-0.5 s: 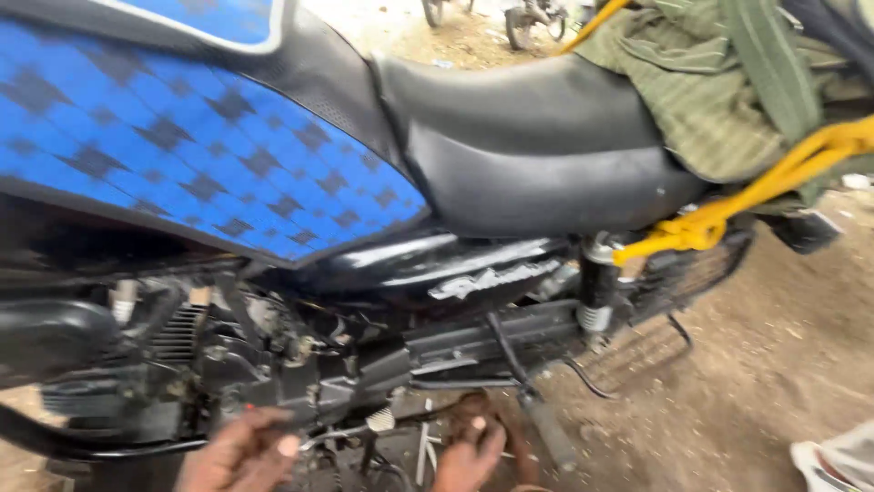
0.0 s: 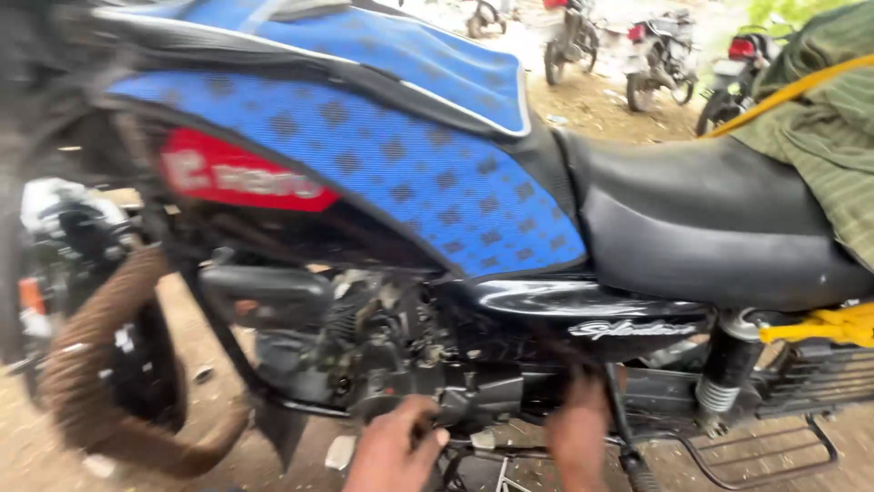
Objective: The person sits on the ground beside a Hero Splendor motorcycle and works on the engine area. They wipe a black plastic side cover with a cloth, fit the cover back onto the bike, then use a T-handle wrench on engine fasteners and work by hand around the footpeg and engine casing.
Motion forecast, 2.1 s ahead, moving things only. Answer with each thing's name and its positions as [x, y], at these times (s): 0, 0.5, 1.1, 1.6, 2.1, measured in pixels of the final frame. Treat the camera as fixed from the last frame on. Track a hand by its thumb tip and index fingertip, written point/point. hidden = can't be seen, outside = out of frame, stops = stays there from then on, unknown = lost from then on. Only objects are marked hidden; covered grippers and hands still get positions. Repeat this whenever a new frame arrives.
brown cloth rag: [584, 383] [447, 374] [495, 451] outside outside
left hand: [440, 439]/[432, 413] [292, 411]/[298, 394] [244, 402]/[260, 391] [374, 470]/[372, 419] outside/[387, 448]
right hand: [560, 407]/[571, 366] [443, 416]/[447, 389] [465, 369]/[453, 331] [559, 472]/[575, 463] outside

